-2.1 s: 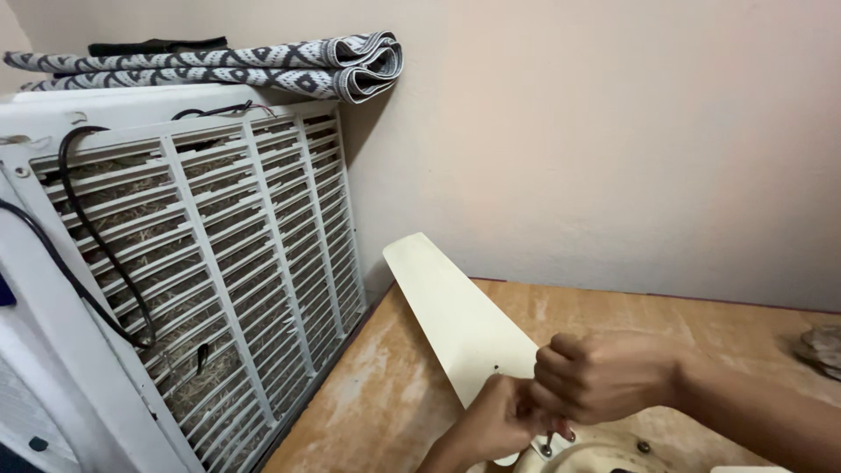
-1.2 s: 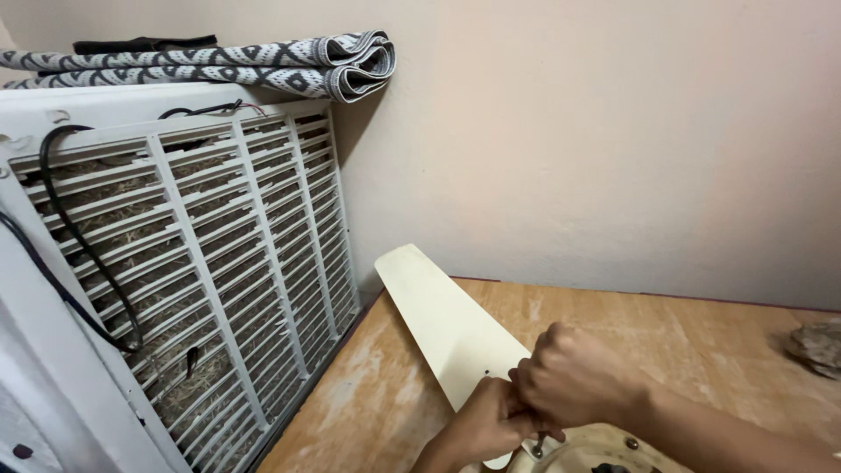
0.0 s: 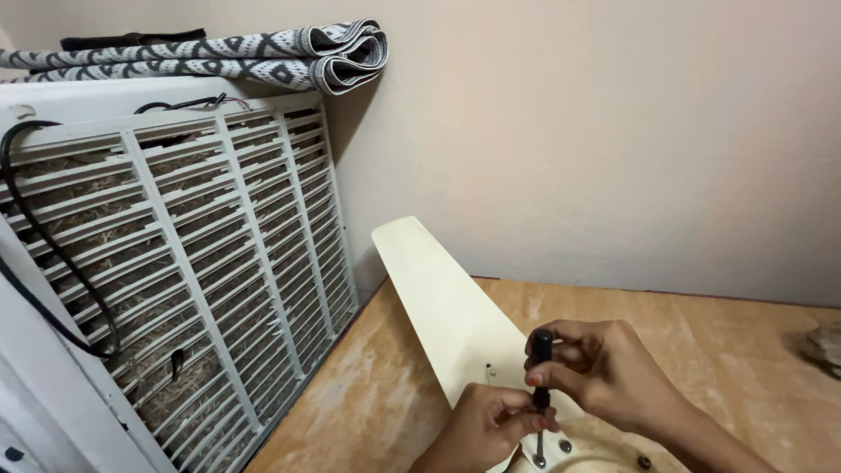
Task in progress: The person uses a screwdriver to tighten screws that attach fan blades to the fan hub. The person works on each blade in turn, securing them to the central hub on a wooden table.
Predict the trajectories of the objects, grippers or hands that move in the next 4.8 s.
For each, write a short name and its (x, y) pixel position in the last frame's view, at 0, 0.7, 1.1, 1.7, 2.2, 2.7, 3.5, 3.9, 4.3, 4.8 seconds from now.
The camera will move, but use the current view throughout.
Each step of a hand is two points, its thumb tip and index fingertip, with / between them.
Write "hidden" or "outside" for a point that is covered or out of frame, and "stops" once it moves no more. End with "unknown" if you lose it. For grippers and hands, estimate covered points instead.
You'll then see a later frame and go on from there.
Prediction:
left hand: (546, 419)/(552, 421) (542, 437)/(547, 436) (540, 431)/(548, 433) (544, 445)/(537, 429) (540, 437)/(546, 434) (547, 436)/(551, 439) (539, 434)/(543, 430) (541, 439)/(543, 439) (541, 436)/(547, 435) (549, 442)/(554, 448)
right hand: (538, 372)/(533, 363) (504, 374)/(558, 361) (511, 361)/(541, 367) (516, 381)/(516, 368) (511, 369)/(521, 350) (530, 368)/(505, 351) (534, 380)/(523, 373) (526, 379)/(512, 358) (527, 369)/(506, 338) (542, 373)/(523, 355)

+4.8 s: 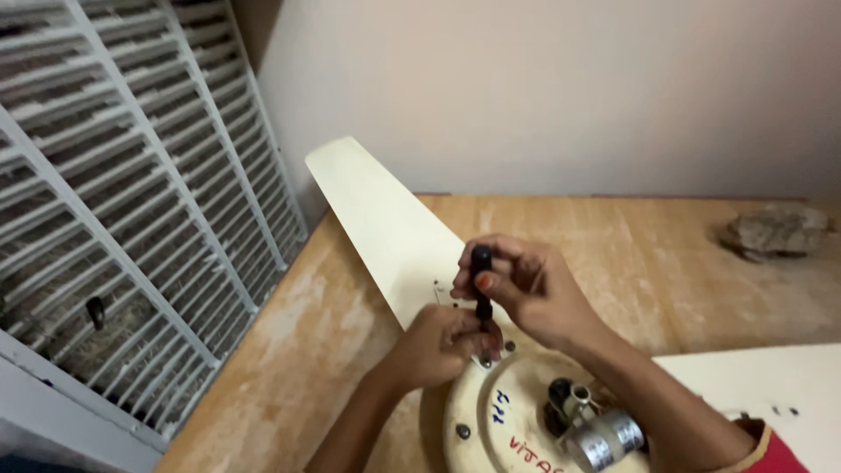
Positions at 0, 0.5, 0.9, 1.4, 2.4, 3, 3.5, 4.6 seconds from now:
left hand: (488, 343)/(493, 348) (494, 350)/(499, 348) (492, 344)/(501, 347) (488, 339)/(500, 346) (491, 336)/(502, 342) (490, 329)/(500, 317) (488, 326)/(498, 314) (490, 323)/(494, 326)
right hand: (479, 281)/(460, 265) (489, 290)/(474, 285) (478, 283)/(474, 278) (496, 282)/(475, 276) (497, 268)/(476, 258) (478, 284)/(471, 256) (482, 284)/(470, 257) (485, 278)/(468, 259)

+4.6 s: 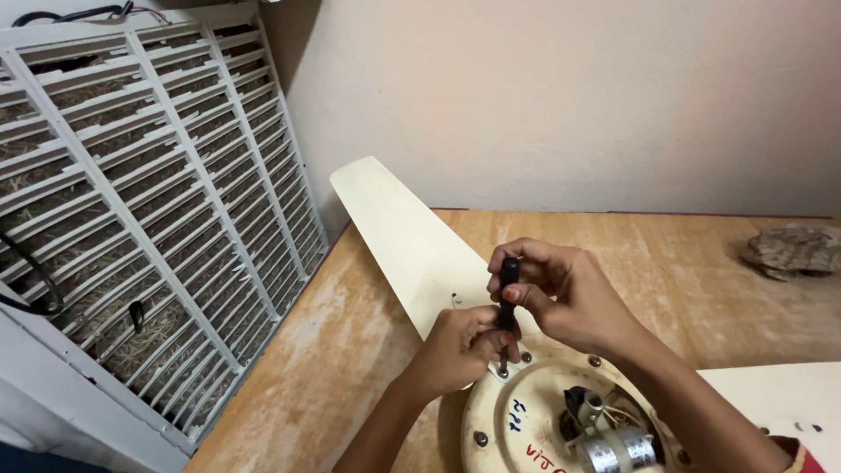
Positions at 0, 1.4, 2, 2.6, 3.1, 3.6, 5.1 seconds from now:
black-handled screwdriver: (507, 313) (476, 384) (476, 388) (477, 388) (476, 379) stops
left hand: (511, 338)/(515, 342) (470, 422)/(478, 400) (469, 423)/(469, 402) (469, 419)/(462, 399) (470, 418)/(474, 393) (471, 416)/(481, 398) (472, 420)/(469, 402)
right hand: (508, 292)/(491, 273) (478, 372)/(457, 357) (484, 382)/(465, 377) (482, 386)/(452, 365) (487, 366)/(469, 333) (452, 354)/(476, 342) (496, 359)/(483, 333)

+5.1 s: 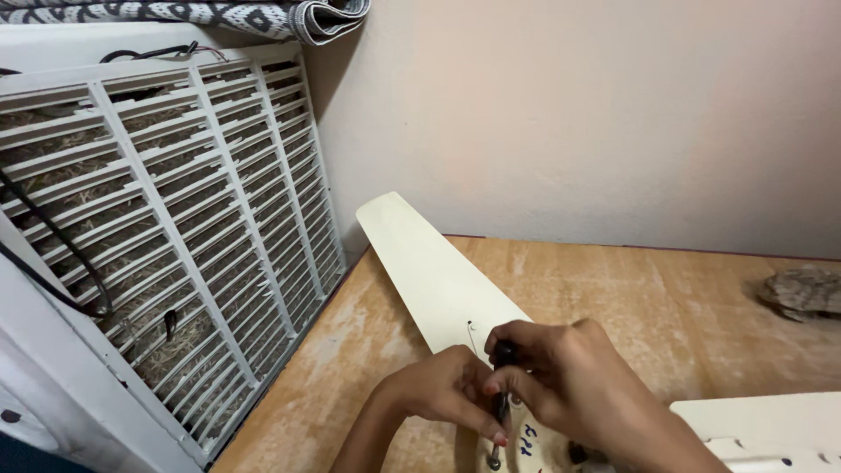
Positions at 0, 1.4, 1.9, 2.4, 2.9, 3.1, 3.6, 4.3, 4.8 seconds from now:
black-handled screwdriver: (501, 397) (502, 408) (505, 409) (508, 415) (509, 417) (507, 415) (493, 410) stops
left hand: (497, 439)/(493, 421) (496, 445)/(501, 433) (496, 444)/(505, 432) (495, 450)/(499, 438) (496, 449)/(488, 428) (497, 446)/(489, 427) (487, 445)/(492, 421) (485, 443)/(488, 417) (486, 435)/(494, 423)
right hand: (521, 380)/(509, 354) (520, 395)/(511, 367) (504, 390)/(498, 366) (497, 412)/(522, 387) (490, 414)/(516, 385) (496, 413)/(517, 385) (509, 397)/(477, 391) (508, 393)/(479, 390) (495, 391)/(487, 363)

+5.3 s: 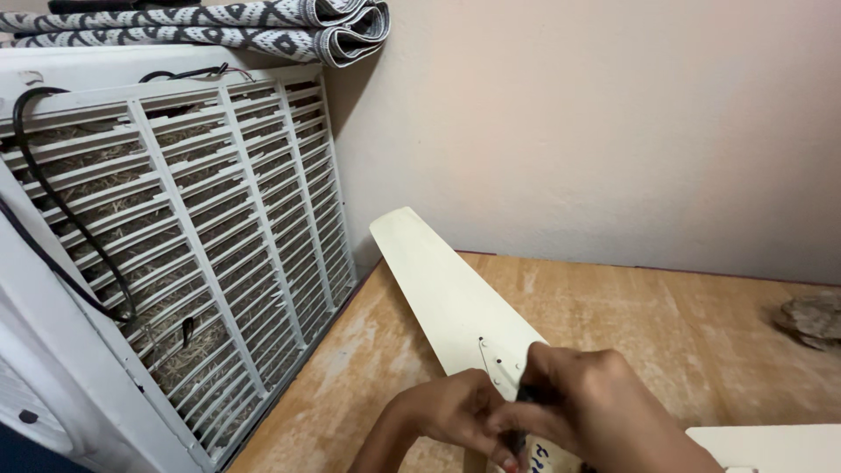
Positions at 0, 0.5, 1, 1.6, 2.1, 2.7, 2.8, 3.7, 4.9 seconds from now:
black-handled screwdriver: (516, 431) (517, 422) (521, 424) (514, 418) (517, 428) (515, 427) (516, 424) (516, 428) (565, 466)
left hand: (507, 470)/(511, 454) (509, 463)/(504, 453) (509, 466)/(520, 454) (504, 462)/(505, 443) (511, 464)/(511, 436) (506, 468)/(511, 450) (512, 466)/(522, 457) (509, 471)/(521, 460) outside/(518, 447)
right hand: (507, 414)/(525, 399) (505, 401)/(499, 349) (548, 409)/(516, 391) (532, 406)/(510, 388) (535, 420)/(506, 402) (532, 410)/(514, 394) (543, 414)/(520, 395) (518, 410)/(504, 403) outside/(552, 470)

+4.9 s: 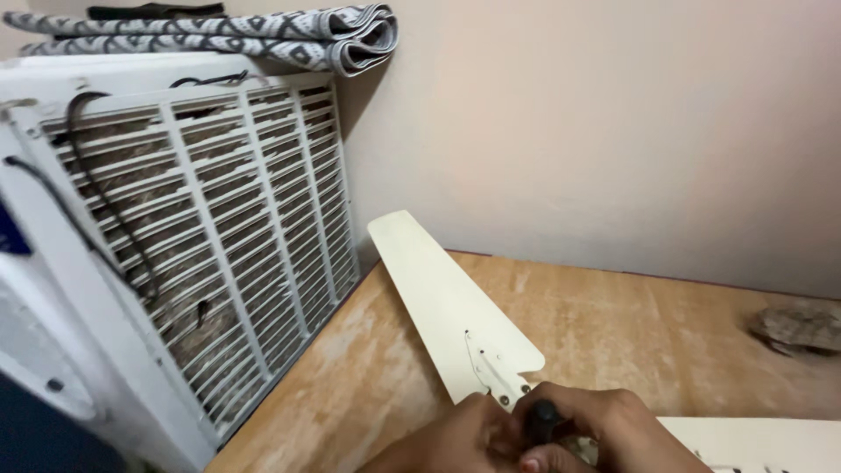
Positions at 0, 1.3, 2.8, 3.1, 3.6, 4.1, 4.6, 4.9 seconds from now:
black-handled screwdriver: (540, 436) (552, 467) outside outside outside outside outside outside
left hand: (523, 469)/(503, 423) outside outside outside outside outside outside outside
right hand: (523, 456)/(527, 436) outside/(542, 437) (553, 472)/(521, 464) outside outside/(529, 456) outside/(558, 449) outside/(541, 466) outside/(548, 444)

